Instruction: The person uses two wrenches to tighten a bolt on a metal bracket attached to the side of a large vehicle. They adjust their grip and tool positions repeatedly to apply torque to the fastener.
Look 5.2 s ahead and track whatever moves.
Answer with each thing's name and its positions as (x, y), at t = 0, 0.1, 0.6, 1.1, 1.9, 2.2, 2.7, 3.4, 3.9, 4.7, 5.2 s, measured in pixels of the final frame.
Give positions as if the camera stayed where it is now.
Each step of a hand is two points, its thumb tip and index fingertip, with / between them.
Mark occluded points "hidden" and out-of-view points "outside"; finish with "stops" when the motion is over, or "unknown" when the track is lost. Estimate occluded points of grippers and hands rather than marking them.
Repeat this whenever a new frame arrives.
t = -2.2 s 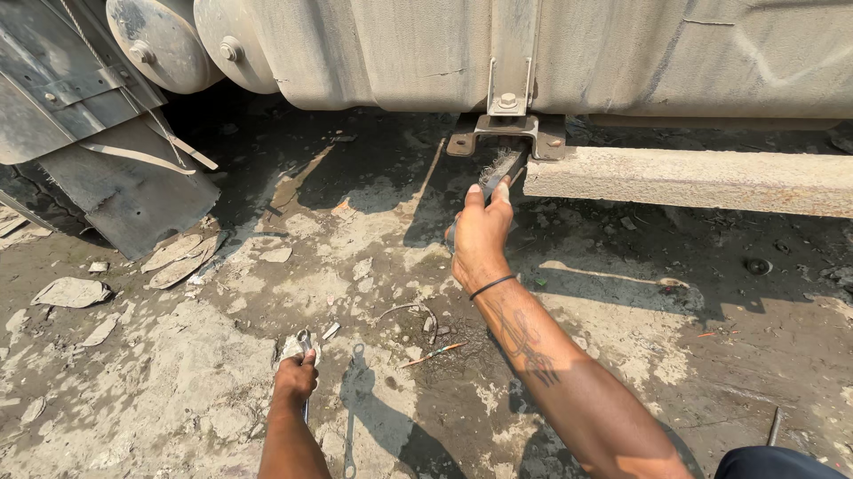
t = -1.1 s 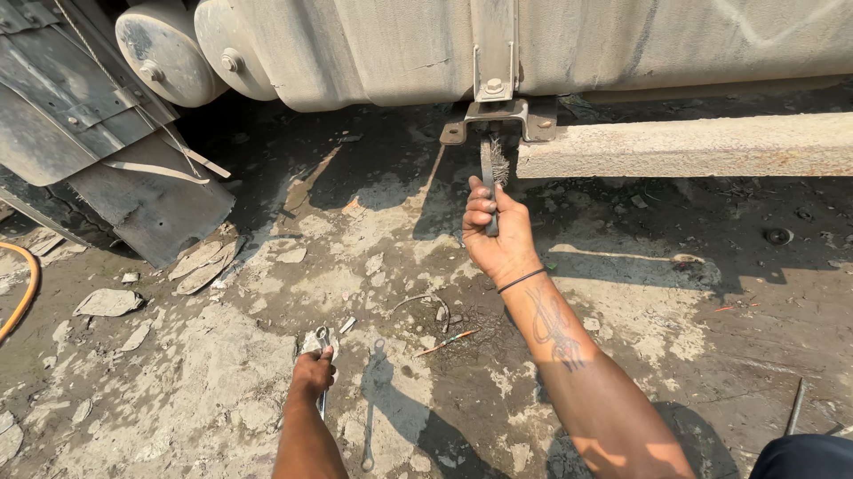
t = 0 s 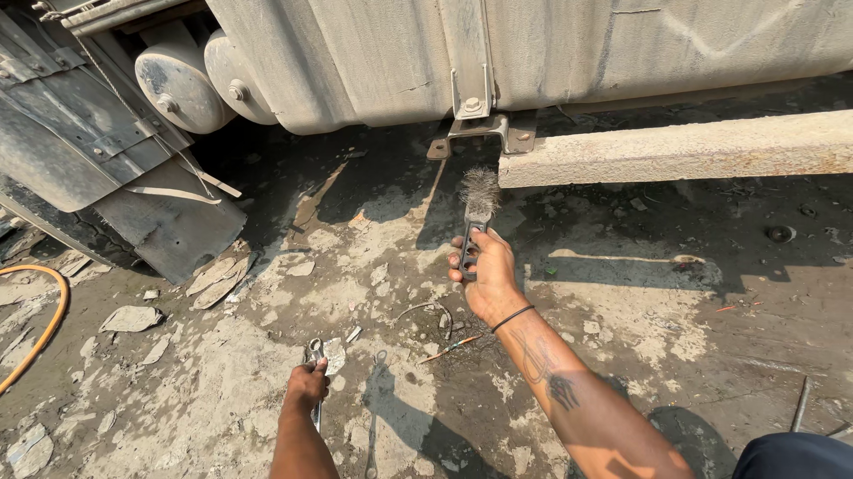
wire brush with black handle: (475, 222) (471, 226) (422, 238) (411, 147) (421, 148) (430, 151) (418, 150) (434, 161) (418, 207) (451, 208) outside
long silver ring wrench: (317, 386) (316, 382) (320, 382) (323, 376) (325, 378) (320, 386) (320, 384) (318, 379) (323, 378) (344, 362) (369, 346)
left hand: (324, 359)/(325, 367) (326, 356)/(328, 370) (327, 357)/(329, 370) (332, 355)/(333, 366) (332, 355)/(333, 364) (327, 361)/(326, 369) (328, 361)/(329, 370) (328, 361)/(329, 374) (328, 355)/(326, 364) (353, 336)/(353, 349) unknown
right hand: (476, 232)/(471, 233) (488, 234)/(474, 239) (470, 237)/(460, 223) (457, 150)/(441, 150) (468, 150)/(451, 149) (472, 149)/(457, 144) (466, 149)/(455, 150) (473, 168)/(462, 166) (459, 215)/(454, 198) (461, 246)/(470, 224) outside

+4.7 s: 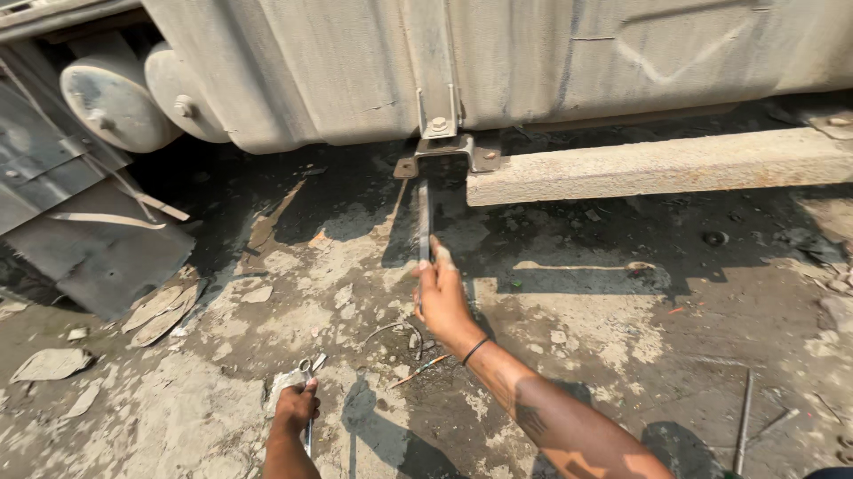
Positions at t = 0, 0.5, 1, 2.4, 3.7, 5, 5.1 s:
wire brush with black handle: (425, 233) outside outside stops
long silver ring wrench: (308, 407) (334, 386) (362, 364) (438, 240) (470, 229) (399, 242) (404, 239)
right hand: (428, 271)/(435, 247) outside (561, 398)/(561, 386) (437, 272)/(421, 276) (592, 187)/(546, 232) (398, 269)/(380, 282) (404, 276)/(386, 294)

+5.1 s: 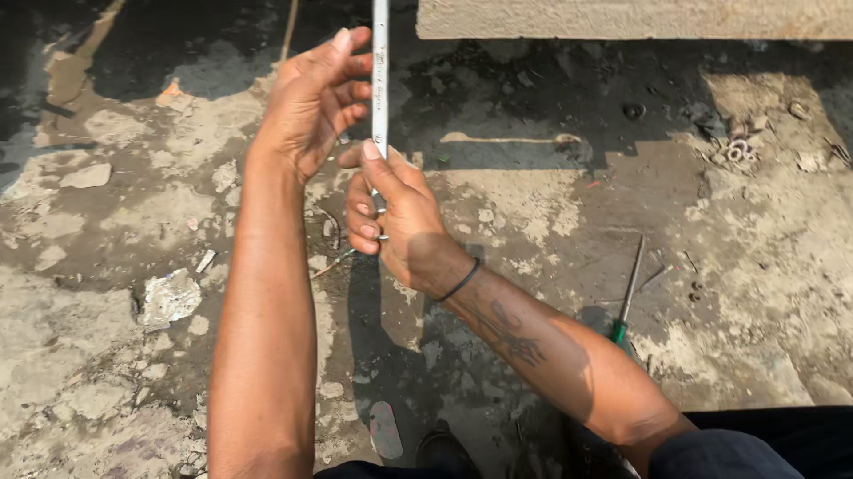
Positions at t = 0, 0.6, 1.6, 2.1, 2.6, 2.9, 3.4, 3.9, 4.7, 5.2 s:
long silver ring wrench: (380, 93) (355, 232) (346, 217) (265, 235) (97, 319) (108, 359) (229, 243) (272, 182) (258, 233) (329, 218)
short silver open-end wrench: hidden hidden outside (631, 201) (463, 208) (415, 210) (434, 221) (446, 224) (238, 184) (343, 145)
left hand: (348, 42)/(366, 39) (375, 207)/(372, 217) (366, 190)/(361, 203) (287, 208)/(273, 220) (131, 289)/(113, 313) (170, 297)/(153, 320) (261, 232)/(255, 235) (263, 189)/(279, 179) (257, 191)/(312, 137) (357, 137)/(389, 151)
right hand: (380, 153)/(349, 175) (540, 274)/(554, 269) outside (654, 217)/(640, 223) (482, 206)/(472, 227) (432, 211)/(435, 227) (451, 224)/(468, 233) (434, 265)/(458, 247) (219, 235)/(244, 214) (299, 248)/(320, 228)

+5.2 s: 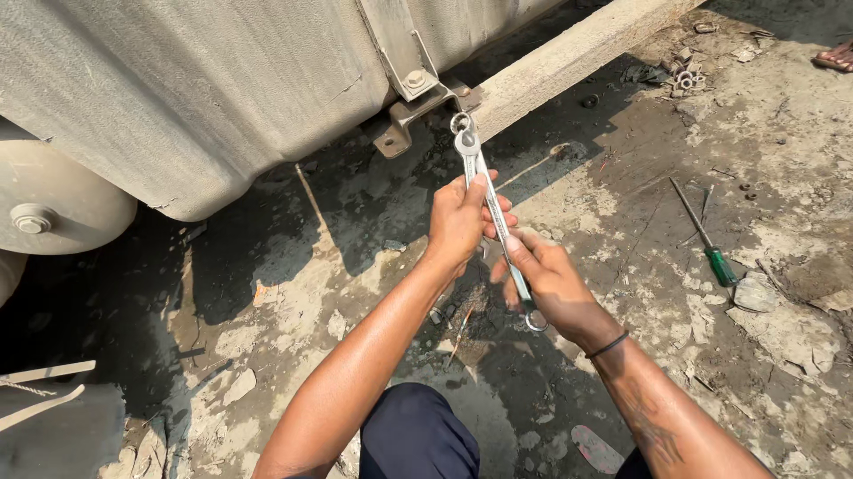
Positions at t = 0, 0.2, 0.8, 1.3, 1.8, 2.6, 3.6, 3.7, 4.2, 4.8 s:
long silver ring wrench: (497, 226) (540, 205) (591, 188) (579, 192) (571, 201) (567, 207) (540, 212) (531, 222) (532, 229) (489, 139)
short silver open-end wrench: (481, 180) (442, 168) (432, 121) (431, 110) (412, 102) (425, 101) (423, 105) (425, 109) (413, 106) (400, 110)
left hand: (481, 174)/(495, 176) (441, 136)/(460, 145) (415, 89)/(448, 91) (421, 76)/(455, 84) (416, 96)/(441, 95) (441, 97)/(452, 91) (449, 109)/(414, 81) (448, 114)/(433, 93) (443, 136)/(422, 108) (434, 134)/(439, 122)
right hand: (508, 238)/(500, 231) (536, 225)/(523, 223) (579, 226)/(576, 215) (569, 226)/(565, 216) (561, 234)/(563, 220) (561, 243)/(557, 235) (538, 252)/(543, 236) (531, 260)/(537, 255) (523, 248)/(546, 234) (528, 171)/(546, 170)

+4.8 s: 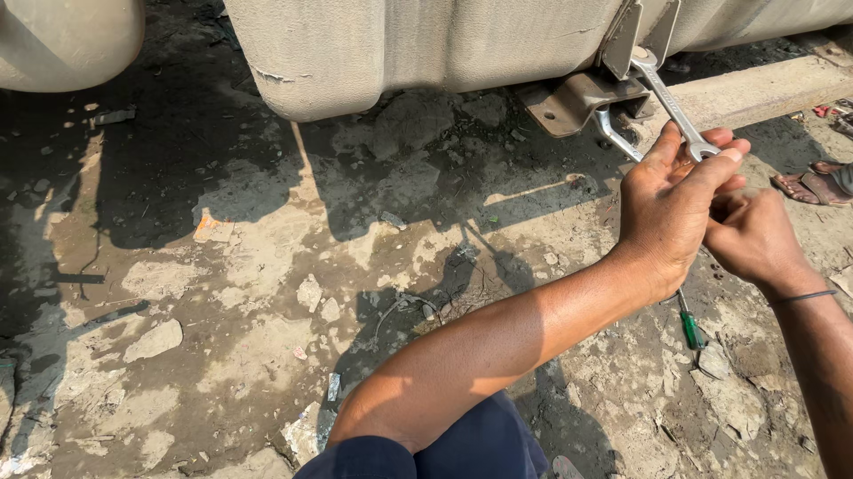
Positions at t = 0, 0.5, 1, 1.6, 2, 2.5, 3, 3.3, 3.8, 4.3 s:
long silver ring wrench: (653, 168) (677, 171) (679, 192) (683, 191) (685, 193) (685, 185) (688, 184) (689, 184) (696, 193) (718, 203)
short silver open-end wrench: (672, 109) (680, 103) (680, 93) (671, 105) (671, 112) (749, 74) (685, 108) (673, 108) (675, 110) (695, 120)
left hand: (725, 157)/(717, 143) (730, 148)/(720, 130) (693, 108)/(716, 124) (680, 132)/(697, 135) (684, 138)/(687, 125) (721, 122)/(695, 116) (667, 132)/(666, 135) (665, 121)/(661, 122) (675, 128)/(643, 97) (707, 127)/(689, 104)
right hand: (692, 217)/(705, 222) (703, 202)/(708, 223) (696, 213)/(698, 237) (700, 211)/(707, 239) (700, 212)/(704, 234) (705, 212)/(706, 233) (711, 213)/(710, 234) (711, 213)/(713, 239) (714, 216)/(714, 237) (731, 222)/(725, 241)

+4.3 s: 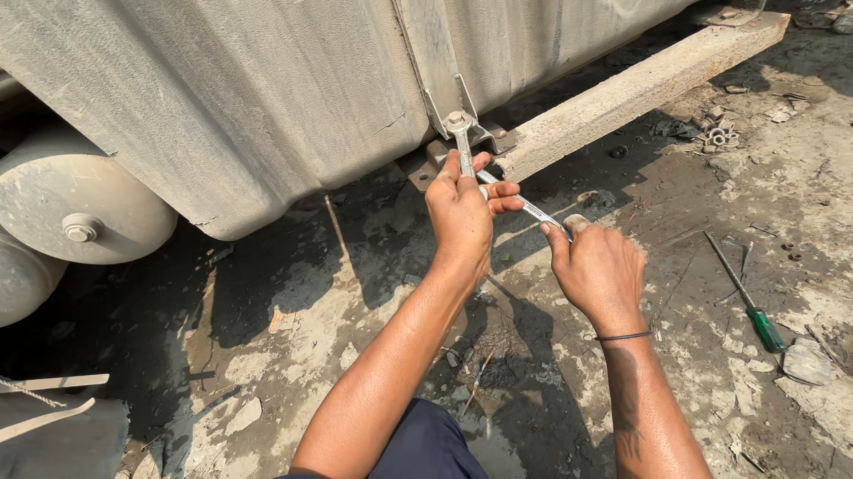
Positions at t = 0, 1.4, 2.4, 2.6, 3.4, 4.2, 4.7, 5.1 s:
long silver ring wrench: (534, 212) (542, 186) (542, 215) (532, 229) (508, 220) (546, 195) (540, 203) (530, 205)
short silver open-end wrench: (465, 160) (468, 152) (461, 179) (445, 192) (431, 192) (471, 154) (470, 149) (464, 150)
left hand: (463, 165)/(466, 147) (469, 153)/(462, 132) (461, 186)/(460, 160) (446, 196)/(438, 167) (430, 198)/(424, 169) (473, 158)/(463, 136) (472, 152)/(452, 132) (466, 147)/(466, 133)
right hand: (544, 226)/(566, 241) (559, 208)/(587, 203) (555, 233)/(582, 240) (546, 242)/(566, 246) (517, 260)/(532, 244) (568, 220)/(575, 203) (563, 230)/(574, 232) (563, 230)/(559, 250)

